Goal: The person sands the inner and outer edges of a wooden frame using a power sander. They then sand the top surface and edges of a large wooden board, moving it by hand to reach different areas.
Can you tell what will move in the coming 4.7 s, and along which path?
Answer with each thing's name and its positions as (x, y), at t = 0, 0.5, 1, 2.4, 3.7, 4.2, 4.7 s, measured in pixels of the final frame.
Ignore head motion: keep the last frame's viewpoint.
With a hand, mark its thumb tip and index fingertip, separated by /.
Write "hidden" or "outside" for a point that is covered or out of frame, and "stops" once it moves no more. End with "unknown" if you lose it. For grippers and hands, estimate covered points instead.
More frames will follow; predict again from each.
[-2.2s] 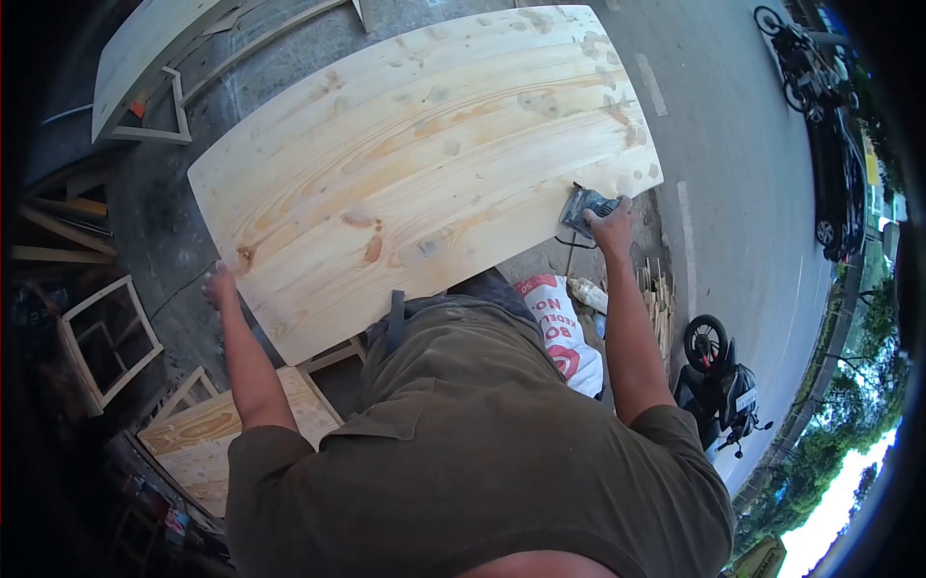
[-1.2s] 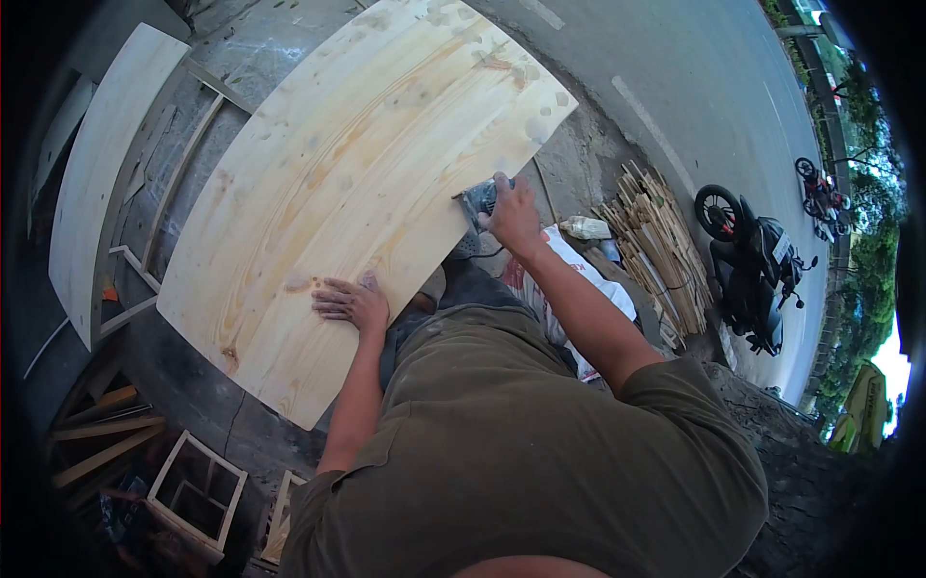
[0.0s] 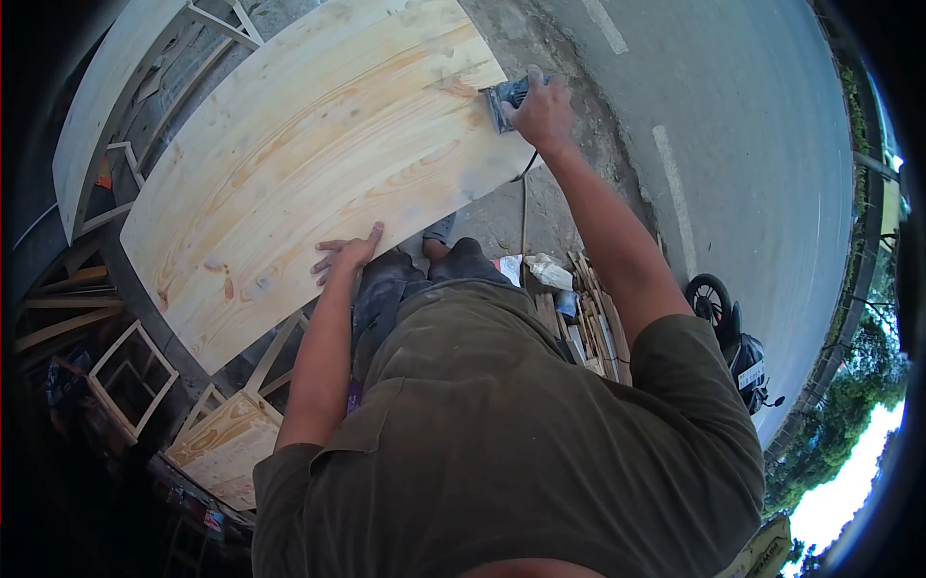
blue-gray corded power sander: (509, 104) (519, 126) (507, 120) (335, 245) (195, 347) (188, 344) (248, 340)
left hand: (383, 221)/(347, 243) (386, 221)/(348, 241) (386, 225)/(318, 244) (352, 245)/(301, 237) (201, 348)/(175, 343) (190, 341)/(166, 340) (259, 341)/(232, 333)
right hand: (509, 107)/(532, 78) (516, 138)/(541, 100) (504, 124)/(540, 93) (522, 153)/(537, 118) (390, 170)/(443, 157) (330, 240)/(369, 193) (340, 259)/(363, 206)

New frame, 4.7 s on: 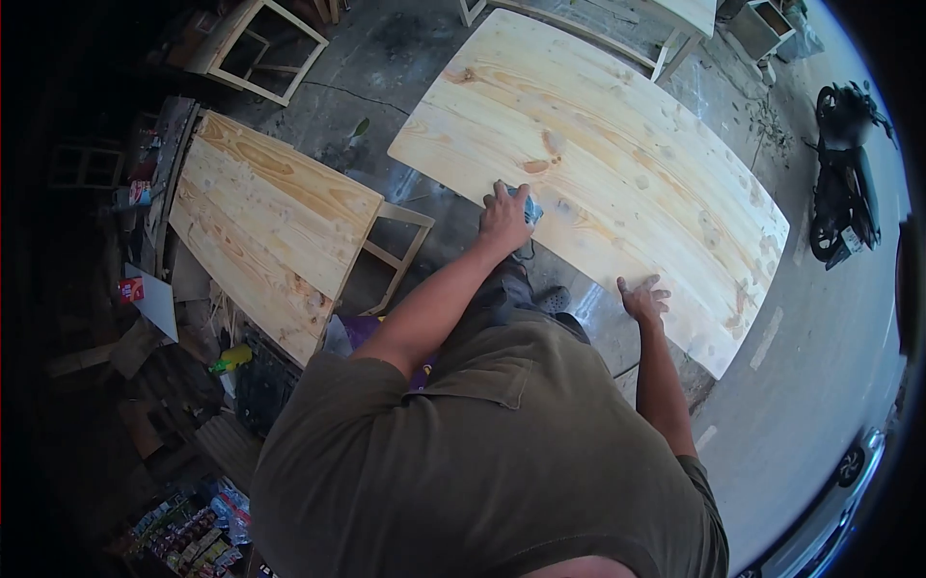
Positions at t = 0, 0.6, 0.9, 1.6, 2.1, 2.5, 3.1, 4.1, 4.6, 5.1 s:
blue-gray corded power sander: (521, 211) (379, 133) (465, 161) (532, 182) (408, 92) (389, 145) (441, 99) (518, 211) (543, 184) (545, 183)
left hand: (526, 224)/(520, 189) (382, 131)/(371, 105) (482, 182)/(474, 140) (419, 114)/(411, 107) (418, 164)/(395, 145) (386, 242)/(387, 245) (403, 148)/(394, 140) (420, 152)/(408, 135) (470, 193)/(482, 162) (446, 135)/(427, 114)
right hand: (619, 279)/(660, 280) (597, 348)/(610, 355) (524, 211)/(556, 200) (530, 199)/(546, 167) (399, 95)/(403, 75) (386, 153)/(378, 139) (442, 100)/(443, 80) (513, 220)/(534, 197) (536, 188)/(561, 173) (542, 188)/(567, 171)

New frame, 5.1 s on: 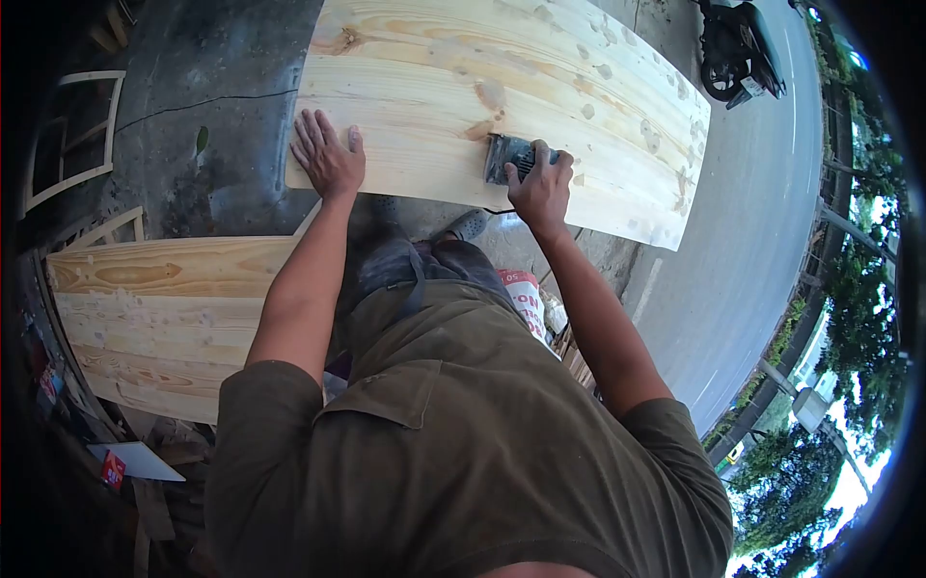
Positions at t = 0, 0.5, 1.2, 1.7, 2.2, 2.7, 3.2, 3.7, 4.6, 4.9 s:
blue-gray corded power sander: (515, 160) (522, 172) (473, 148) (551, 170) (540, 172) (560, 204) (526, 194) (520, 185) (530, 179) (523, 151)
left hand: (353, 130)/(315, 112) (352, 130)/(314, 112) (397, 132)/(357, 110) (589, 162)/(551, 165) (568, 169)/(518, 161) (581, 210)/(540, 186) (526, 206)/(517, 166) (528, 190)/(505, 168) (526, 184)/(509, 163) (529, 149)/(513, 138)
right hand: (513, 167)/(538, 141) (523, 186)/(549, 156) (483, 166)/(492, 125) (545, 187)/(553, 150) (538, 196)/(541, 150) (556, 226)/(572, 184) (512, 219)/(553, 182) (500, 209)/(545, 173) (523, 200)/(548, 172) (513, 164)/(545, 144)

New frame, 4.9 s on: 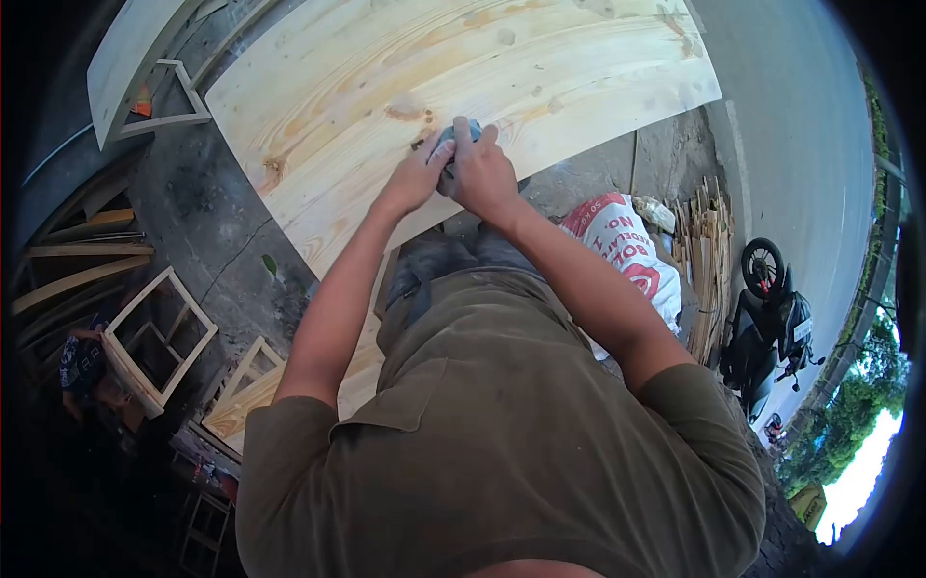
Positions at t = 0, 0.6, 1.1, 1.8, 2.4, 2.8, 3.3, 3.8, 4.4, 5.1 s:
blue-gray corded power sander: (453, 147) (479, 170) (469, 160) (478, 150) (483, 149) (562, 78) (565, 139) (574, 102) (589, 130) (582, 142)
left hand: (452, 145)/(444, 136) (476, 182)/(455, 153) (466, 169)/(452, 152) (482, 154)/(465, 147) (473, 159)/(462, 147) (567, 68)/(552, 88) (570, 149)/(545, 135) (572, 99)/(555, 101) (589, 130)/(568, 118) (573, 154)/(558, 150)
right hand: (451, 167)/(463, 126) (480, 197)/(491, 157) (463, 194)/(480, 144) (474, 174)/(486, 126) (482, 168)/(488, 133) (552, 98)/(574, 58) (567, 157)/(577, 123) (571, 118)/(581, 82) (589, 144)/(601, 109) (585, 161)/(593, 126)

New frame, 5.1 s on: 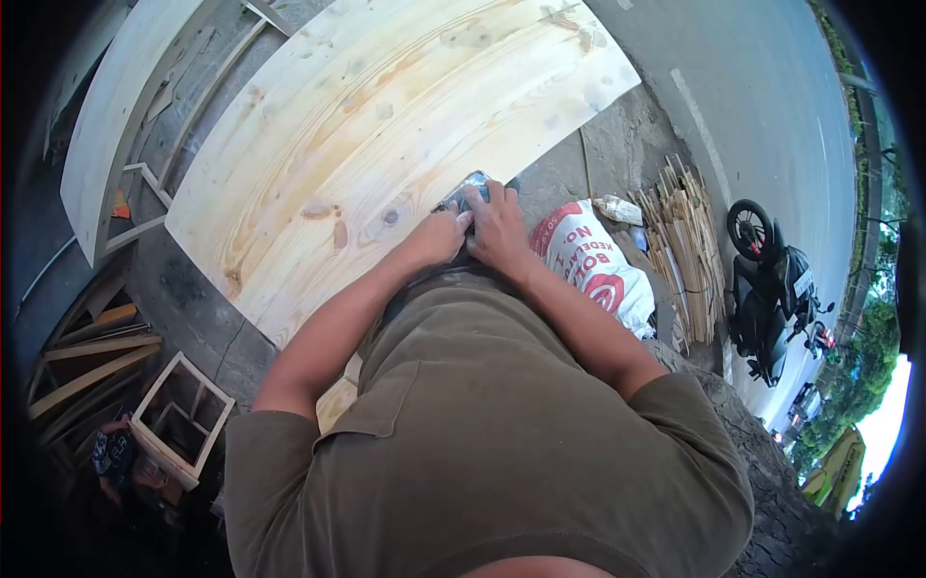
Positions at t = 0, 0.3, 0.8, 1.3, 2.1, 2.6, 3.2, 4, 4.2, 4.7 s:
blue-gray corded power sander: (470, 199) (538, 116) (626, 45) (611, 75) (563, 120) (639, 69) (646, 72) (619, 40) (588, 79) (548, 140)
left hand: (465, 213)/(458, 208) (539, 120)/(520, 139) (635, 37)/(615, 56) (618, 76)/(590, 92) (556, 131)/(543, 147) (636, 70)/(618, 79) (649, 72)/(631, 80) (619, 35)/(606, 42) (583, 87)/(566, 106) (538, 165)/(525, 185)
right hand: (473, 221)/(469, 186) (532, 125)/(542, 97) (618, 47)/(631, 31) (607, 84)/(616, 58) (565, 134)/(566, 107) (632, 74)/(643, 55) (648, 80)/(651, 60) (621, 42)/(626, 29) (590, 95)/(591, 70) (546, 161)/(534, 144)

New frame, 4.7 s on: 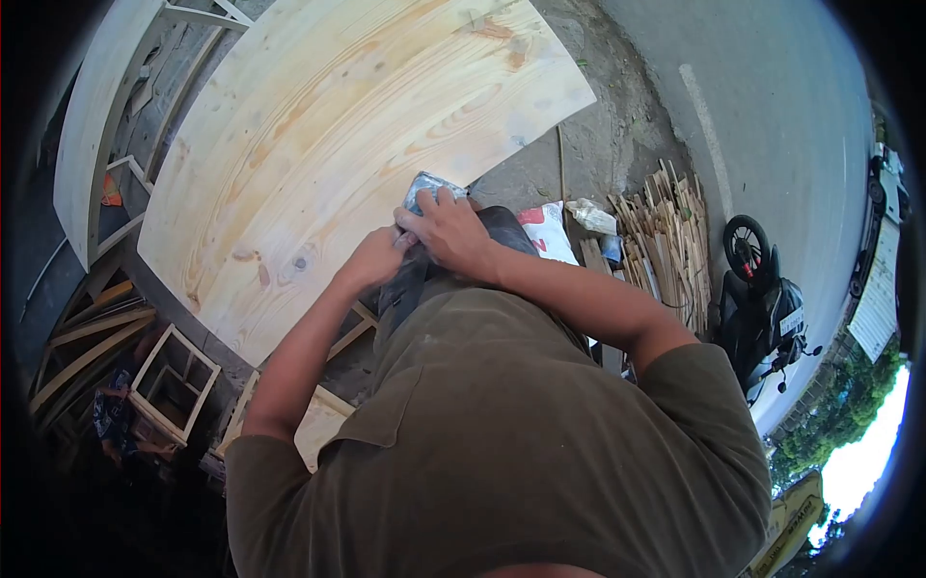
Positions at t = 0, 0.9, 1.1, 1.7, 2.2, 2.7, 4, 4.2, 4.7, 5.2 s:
blue-gray corded power sander: (431, 201) (366, 209) (378, 199) (559, 69) (539, 51) (541, 93) (419, 130) (446, 179) (433, 175) (554, 86)
left hand: (415, 233)/(407, 248) (346, 217)/(363, 217) (351, 212)/(374, 211) (561, 46)/(553, 75) (531, 35)/(527, 56) (533, 82)/(528, 80) unknown
right hand: (419, 232)/(405, 214) (362, 236)/(342, 205) (369, 227)/(345, 201) (542, 77)/(568, 37) (524, 66)/(542, 19) (542, 96)/(545, 64) (420, 149)/(428, 101) (447, 192)/(448, 142) (436, 189)/(439, 138) (551, 83)/(591, 48)

